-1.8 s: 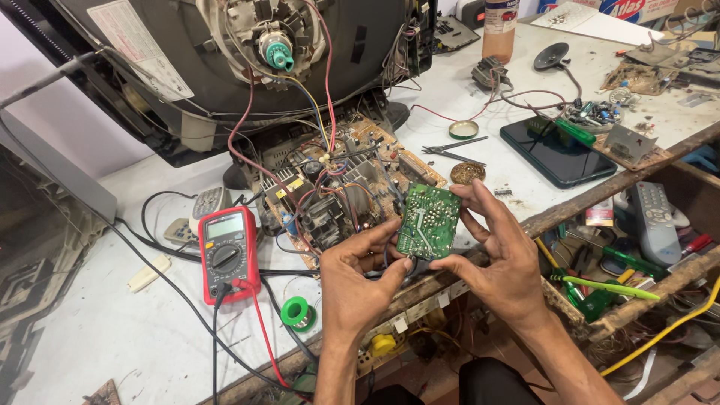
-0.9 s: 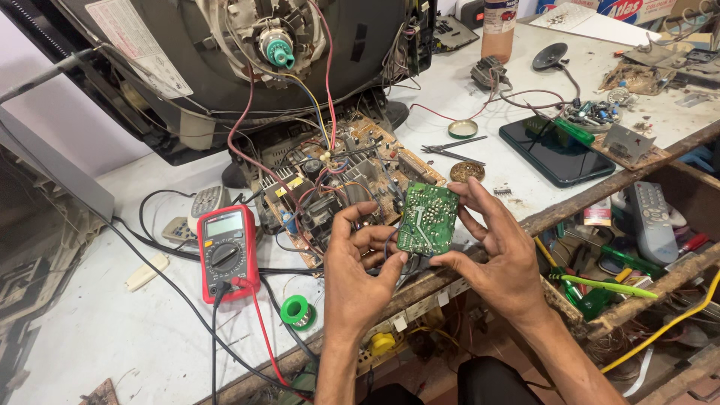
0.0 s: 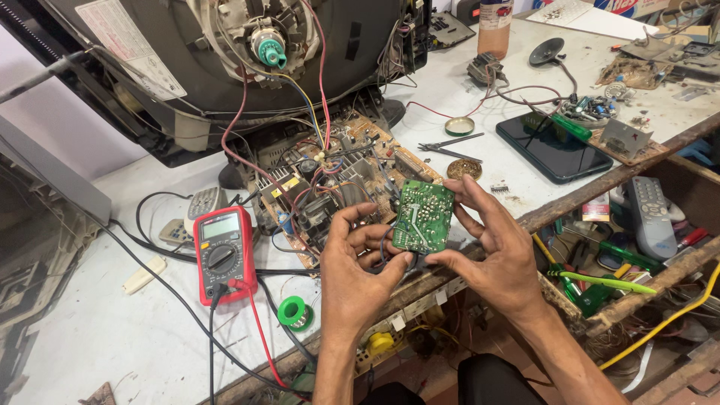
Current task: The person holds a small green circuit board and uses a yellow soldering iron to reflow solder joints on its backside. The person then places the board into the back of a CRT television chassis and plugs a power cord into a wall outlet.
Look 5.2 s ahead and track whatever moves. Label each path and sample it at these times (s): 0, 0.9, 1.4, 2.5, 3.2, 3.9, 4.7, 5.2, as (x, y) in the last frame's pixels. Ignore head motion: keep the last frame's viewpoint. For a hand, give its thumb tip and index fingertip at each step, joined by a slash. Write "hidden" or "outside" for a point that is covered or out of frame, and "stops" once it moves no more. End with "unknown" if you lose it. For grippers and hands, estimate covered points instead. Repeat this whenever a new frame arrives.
small green circuit board: (423, 217) (453, 257) (450, 260) (459, 267) (475, 276) (460, 264) (449, 228) (464, 213)
left hand: (409, 257)/(375, 208) (440, 300)/(403, 247) (436, 300)/(409, 249) (427, 305)/(443, 292) (448, 320)/(440, 302) (453, 320)/(412, 272) (413, 290)/(369, 234) (289, 197)/(305, 175)
right hand: (430, 258)/(465, 176) (455, 305)/(502, 217) (454, 305)/(499, 217) (468, 288)/(498, 225) (507, 303)/(535, 217) (479, 287)/(530, 203) (454, 254)/(475, 205) (463, 241)/(495, 170)

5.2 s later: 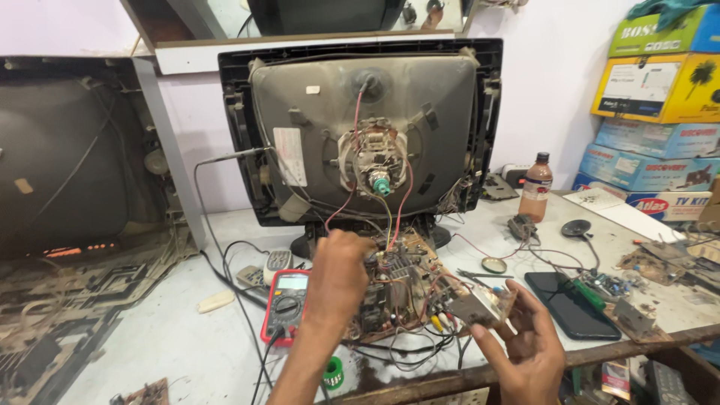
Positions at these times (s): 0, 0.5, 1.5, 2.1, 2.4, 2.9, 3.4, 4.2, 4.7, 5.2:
small green circuit board: (481, 307) (423, 243) (392, 257) (389, 254) (389, 254) (389, 255) (386, 256) (390, 258) stops
left hand: (357, 254)/(373, 243) (359, 245)/(358, 236) (373, 236)/(372, 239) (371, 239)/(375, 237) (370, 237)/(373, 238) (370, 237)/(373, 236) (364, 242)/(368, 238) (369, 242)/(372, 239) stops
right hand: (477, 328)/(510, 282) (404, 254)/(445, 217) (376, 277)/(428, 222) (377, 280)/(454, 215) (396, 293)/(471, 224) (395, 297)/(489, 242) (395, 298)/(461, 242) (396, 300)/(462, 247) (394, 302)/(458, 250) (401, 306)/(460, 250)

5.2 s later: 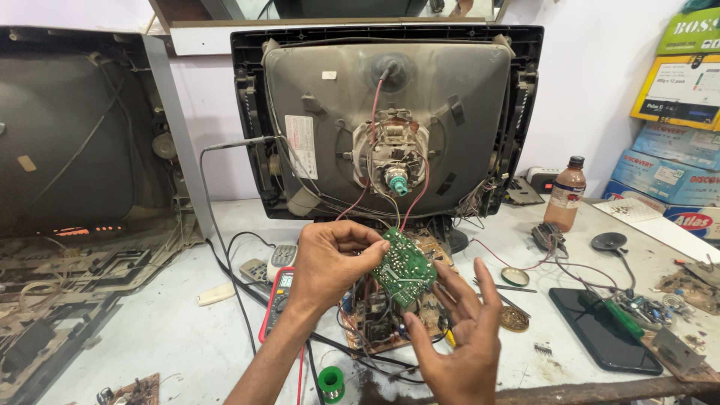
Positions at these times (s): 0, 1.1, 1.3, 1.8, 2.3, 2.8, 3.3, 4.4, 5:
yellow soldering iron: hidden hidden hidden (540, 317) (529, 314) (524, 313) (519, 318) (514, 319) (513, 319)
right hand: (413, 317)/(483, 261) outside outside (576, 324)/(570, 313) (563, 323)/(562, 312) (555, 322)/(552, 314) (546, 329)/(545, 325) (532, 325)/(528, 320) (524, 328)/(526, 321)

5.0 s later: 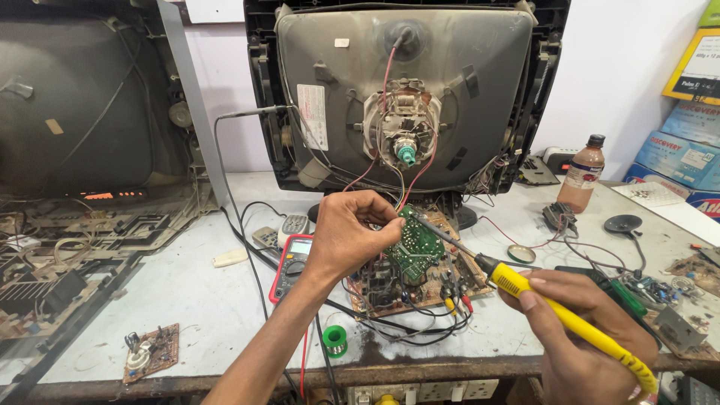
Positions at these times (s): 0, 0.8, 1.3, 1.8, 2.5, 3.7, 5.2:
small green circuit board: (414, 244) (416, 246) (417, 245) (416, 245) (442, 240) (441, 242) (436, 246)
yellow soldering iron: (518, 286) (526, 282) (525, 283) (523, 281) (447, 381) (435, 366) (615, 394)
left hand: (400, 223)/(395, 221) (402, 222)/(398, 222) (403, 222)/(398, 220) (401, 224)/(397, 221) (430, 214)/(424, 213) (428, 218)/(423, 217) (422, 222)/(417, 220)
right hand: (527, 295)/(530, 288) (548, 289)/(548, 287) (550, 287)/(544, 283) (551, 287)/(546, 285) (463, 385)/(467, 387) (445, 361)/(448, 361) (642, 372)/(635, 366)

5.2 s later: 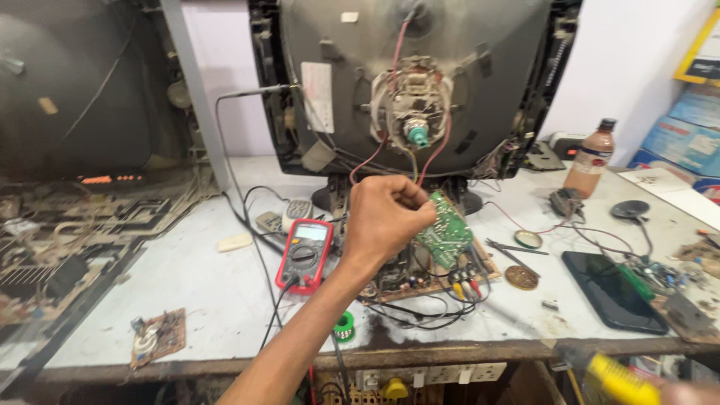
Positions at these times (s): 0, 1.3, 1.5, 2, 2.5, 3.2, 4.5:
yellow soldering iron: (616, 378) (546, 274) stops
right hand: (646, 357)/(638, 351) (575, 274)/(564, 270) (574, 273)/(563, 268) (573, 269)/(563, 266) (570, 269)/(559, 267) (575, 271)/(564, 268) (576, 268)/(566, 264)

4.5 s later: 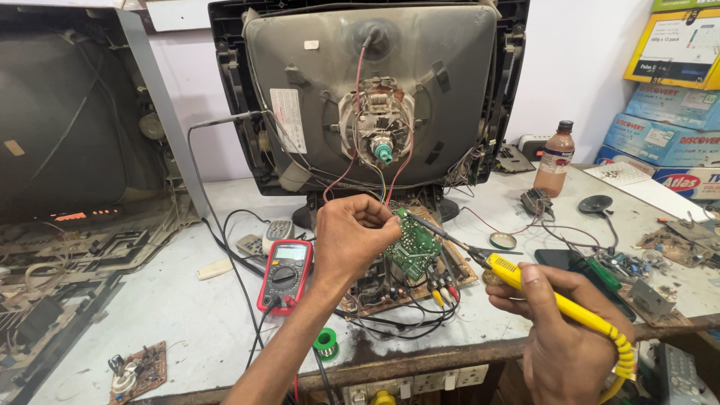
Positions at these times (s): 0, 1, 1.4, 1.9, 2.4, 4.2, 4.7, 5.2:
small green circuit board: (412, 244) (412, 244) (413, 244) (413, 244) (413, 245) (412, 249) (403, 257) (406, 259)

